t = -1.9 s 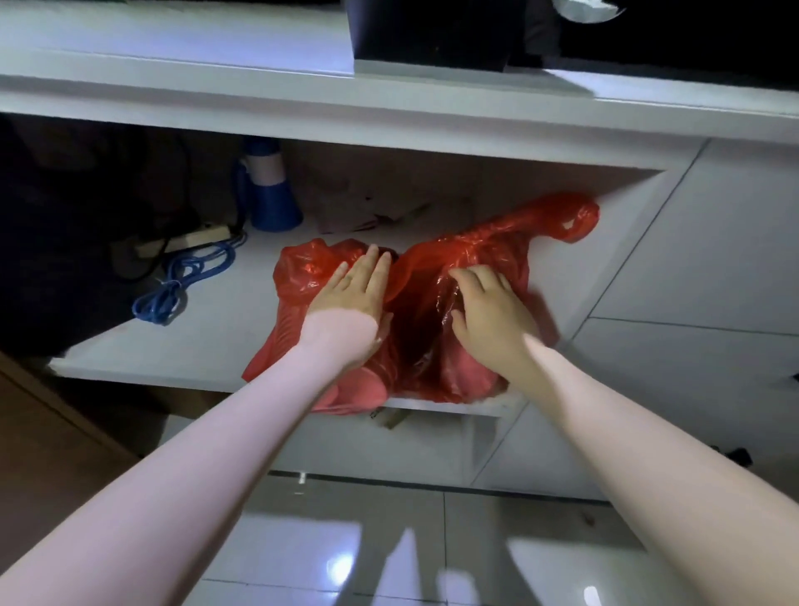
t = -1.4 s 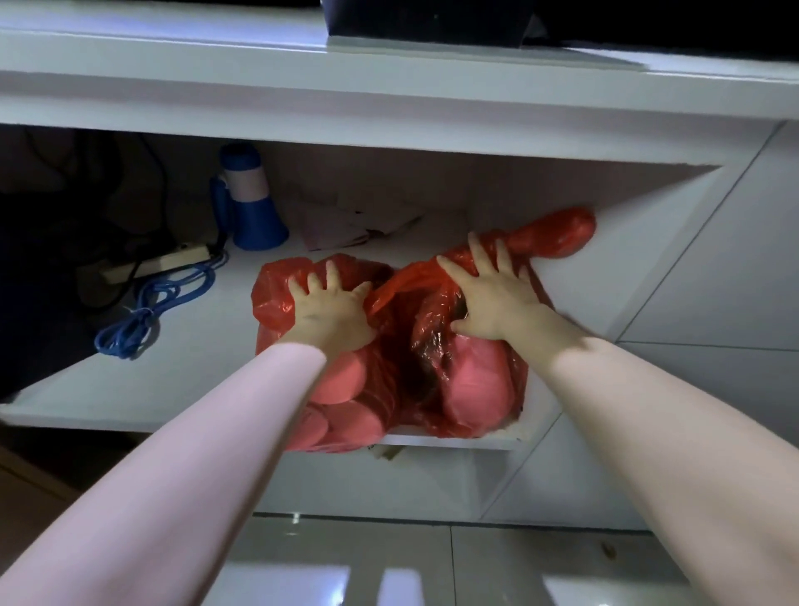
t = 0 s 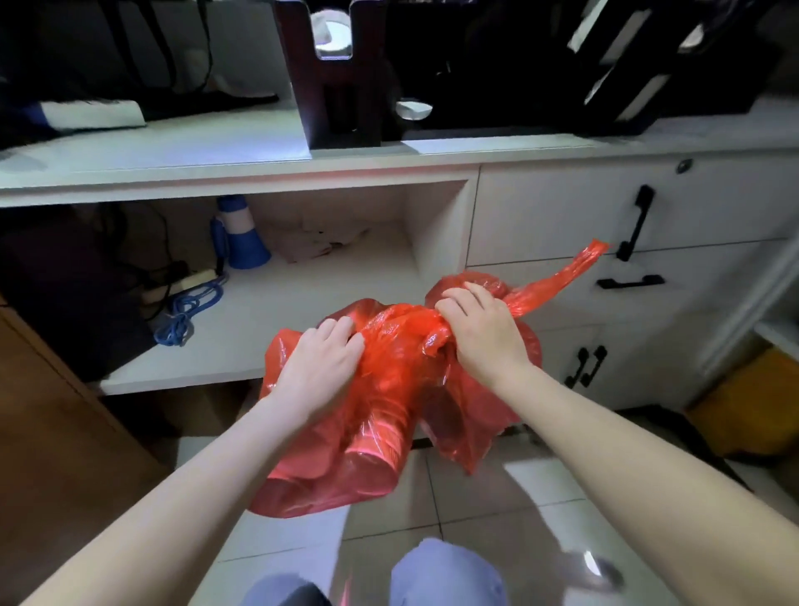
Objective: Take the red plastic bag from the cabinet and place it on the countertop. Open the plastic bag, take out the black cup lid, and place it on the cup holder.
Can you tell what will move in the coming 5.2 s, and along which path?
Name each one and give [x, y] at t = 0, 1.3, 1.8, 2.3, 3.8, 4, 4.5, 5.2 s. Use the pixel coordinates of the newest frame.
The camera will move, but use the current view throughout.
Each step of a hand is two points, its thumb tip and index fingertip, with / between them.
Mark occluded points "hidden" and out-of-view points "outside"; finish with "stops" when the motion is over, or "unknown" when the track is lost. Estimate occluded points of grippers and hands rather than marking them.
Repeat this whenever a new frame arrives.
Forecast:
red plastic bag of paper cups: [340, 412] outside outside outside outside outside outside outside
red plastic bag of cup lids: [481, 369] hidden outside outside outside stops
left hand: [339, 355]/[340, 362] outside outside outside outside outside outside outside

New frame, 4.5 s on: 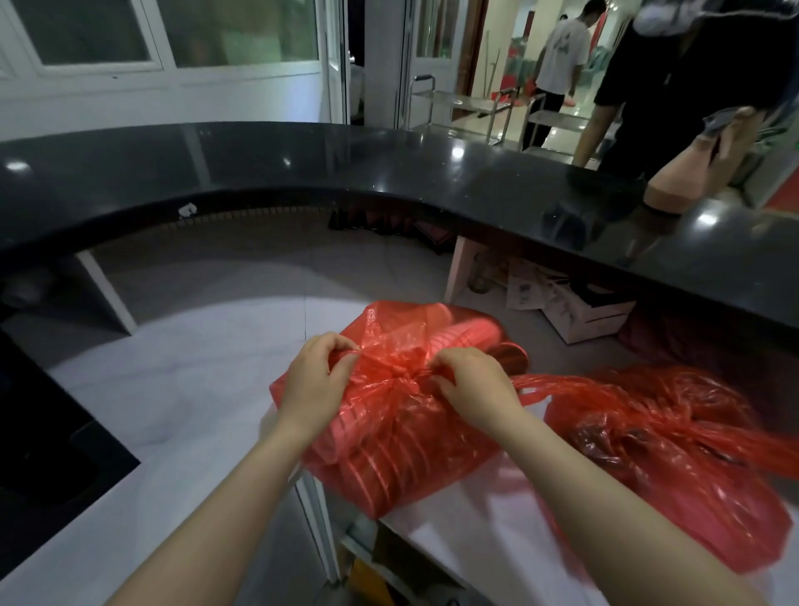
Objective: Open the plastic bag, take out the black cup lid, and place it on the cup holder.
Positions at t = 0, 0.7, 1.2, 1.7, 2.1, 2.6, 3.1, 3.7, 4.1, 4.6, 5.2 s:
red plastic bag of paper cups: [397, 406] [397, 401] [409, 390] [406, 392] [409, 393] [397, 373] [390, 373] [392, 373] [387, 371] [386, 366] [373, 356]
left hand: [353, 351]/[359, 353] [399, 403]/[396, 340] [403, 392]/[404, 333] [404, 399]/[402, 335] [403, 413]/[386, 337] [315, 349]/[325, 337] [256, 364]/[261, 320] [335, 388]/[342, 383] [277, 360]/[284, 316] [298, 363]/[269, 355] [295, 341]/[311, 343]
right hand: [425, 379]/[427, 367] [412, 407]/[424, 407] [422, 399]/[443, 414] [479, 323]/[477, 326] [443, 403]/[438, 350] [505, 364]/[492, 331] [487, 379]/[475, 375] [464, 387]/[466, 389] [437, 375]/[439, 373] [429, 350]/[462, 376] [442, 348]/[426, 340]

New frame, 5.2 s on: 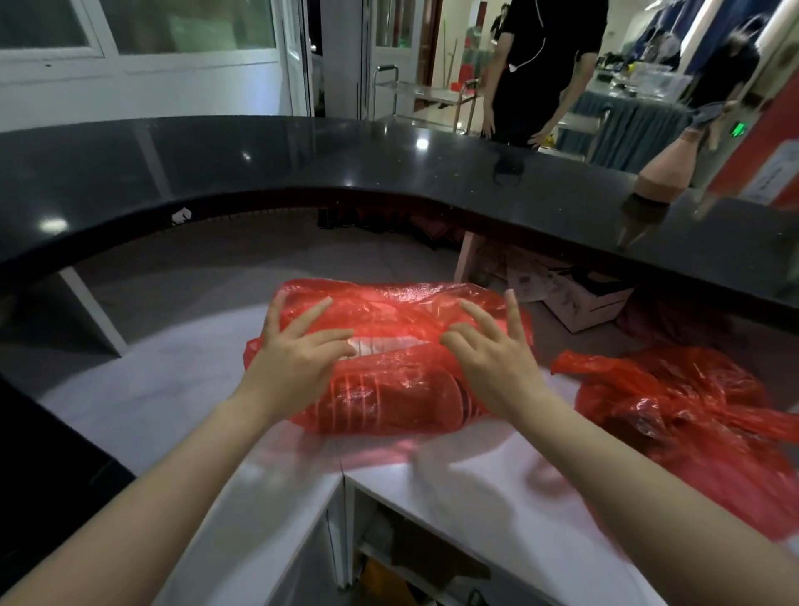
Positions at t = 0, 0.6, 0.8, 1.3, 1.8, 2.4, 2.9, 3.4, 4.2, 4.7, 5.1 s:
red plastic bag of paper cups: [390, 359] [394, 367] [399, 370] [388, 357] [356, 345] stops
red plastic bag of cup lids: [689, 431] [689, 431] [689, 431] [689, 431] [689, 431] [701, 465] [696, 451] [716, 458] [745, 459] [728, 465] [738, 471]
left hand: [327, 353]/[343, 353] [361, 375]/[352, 302] [357, 363]/[348, 297] [401, 352]/[405, 327] [547, 377]/[543, 326] [734, 426]/[731, 392] [610, 423]/[633, 418] [719, 433]/[734, 419] [717, 426]/[748, 395] [670, 417]/[652, 399] [707, 435]/[675, 406]
right hand: [475, 349]/[458, 341] [475, 359]/[493, 316] [486, 383]/[495, 311] [483, 398]/[487, 320] [636, 375]/[626, 352] [710, 411]/[668, 390] outside [796, 449]/[767, 428] outside/[785, 411] outside outside

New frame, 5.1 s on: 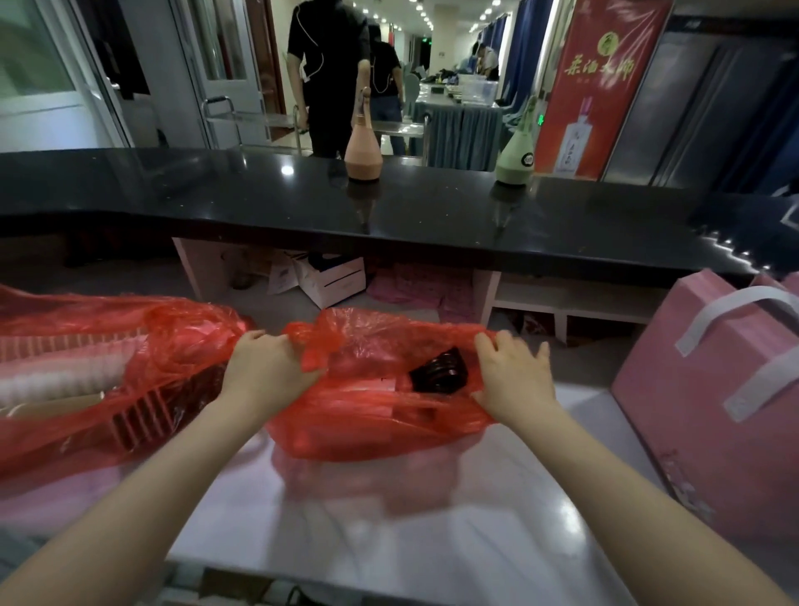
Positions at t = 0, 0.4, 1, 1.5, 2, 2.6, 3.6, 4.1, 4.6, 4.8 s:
red plastic bag of cup lids: [381, 387] [382, 385] [392, 384] [383, 383] [381, 376] [389, 389] [389, 415] [396, 421] [407, 413] [407, 413]
tall stack of black cup lids: [439, 372] [439, 372] [439, 372] [439, 372] [439, 372] [439, 372] [414, 414] [411, 386] [414, 331] [388, 330]
left hand: [326, 363]/[306, 347] [298, 378]/[308, 320] [368, 382]/[392, 367] [306, 379]/[350, 319] [333, 348]/[362, 308] [372, 371]/[386, 338] [374, 446]/[375, 429] [378, 417]/[390, 387] [372, 338]/[360, 301] [377, 347]/[396, 333]
right hand: [474, 386]/[478, 339] [453, 357]/[441, 333] [457, 371]/[448, 353] [427, 392]/[430, 320] [414, 326]/[419, 330] [422, 331]/[425, 325] [420, 384]/[432, 374] [417, 394]/[436, 381] [444, 320]/[443, 311] [426, 323]/[430, 317]

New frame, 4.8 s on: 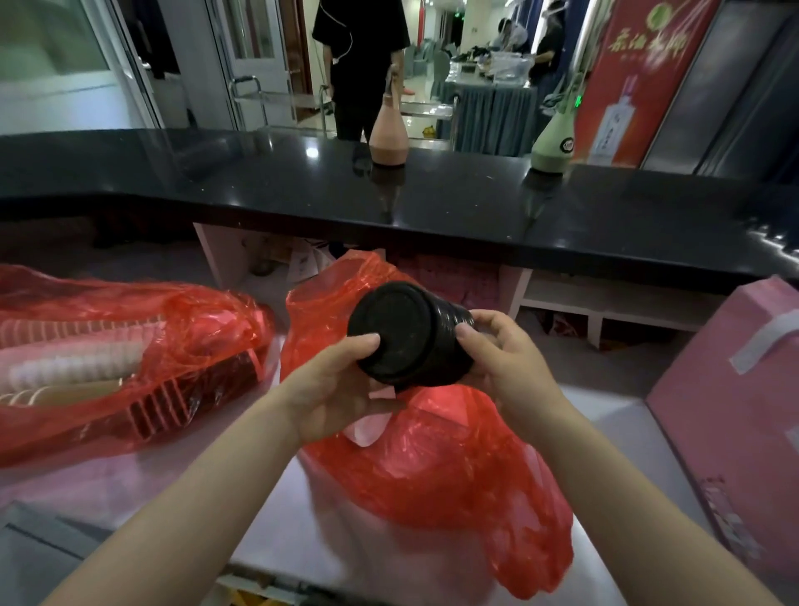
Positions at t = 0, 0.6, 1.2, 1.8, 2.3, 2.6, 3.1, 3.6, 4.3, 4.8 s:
red plastic bag of cup lids: [431, 425] [431, 425] [417, 410] [402, 378] [402, 378] [402, 378] [402, 378] [402, 378] hidden hidden
tall stack of black cup lids: [409, 334] [359, 314] [325, 298] [335, 305] [325, 310] [307, 298] [207, 377] outside hidden hidden
short stack of black cup lids: [390, 368] [390, 368] [390, 368] [390, 368] [386, 335] [395, 299] [293, 326] outside hidden hidden
left hand: [397, 354]/[419, 336] [341, 320]/[372, 300] [309, 296]/[325, 281] [322, 301]/[327, 285] [314, 306]/[319, 297] [278, 296]/[311, 290] [150, 388]/[213, 354] outside unknown
right hand: [452, 326]/[456, 319] [429, 318]/[432, 296] [417, 358]/[405, 357] [414, 362]/[408, 357] [398, 358]/[399, 339] [409, 309]/[412, 306] [294, 336]/[300, 327] outside unknown

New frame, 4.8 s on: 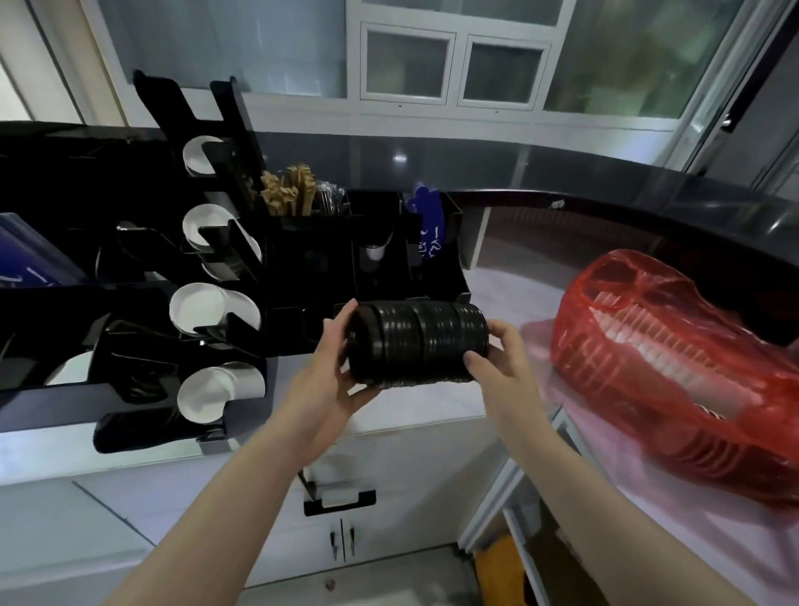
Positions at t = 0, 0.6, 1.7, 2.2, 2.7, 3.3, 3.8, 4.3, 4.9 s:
tall stack of black cup lids: [402, 342] [419, 260] [439, 247] [436, 259] [437, 254] [437, 260] [437, 256] [441, 256] hidden
short stack of black cup lids: [467, 340] [454, 274] [435, 293] [431, 304] [433, 301] hidden hidden hidden hidden
left hand: [342, 319]/[360, 297] [393, 260]/[380, 248] [438, 231]/[430, 232] [443, 234]/[428, 238] [439, 234]/[426, 238] [440, 248]/[421, 251] [428, 242]/[414, 234] [430, 267]/[436, 241] [496, 243]/[500, 205]
right hand: [464, 356]/[467, 330] [461, 277]/[467, 236] [450, 296]/[455, 268] [448, 306]/[451, 265] [452, 278]/[445, 264] [455, 282]/[453, 237] [446, 263]/[446, 236] [444, 271]/[443, 243] [514, 259]/[512, 240]

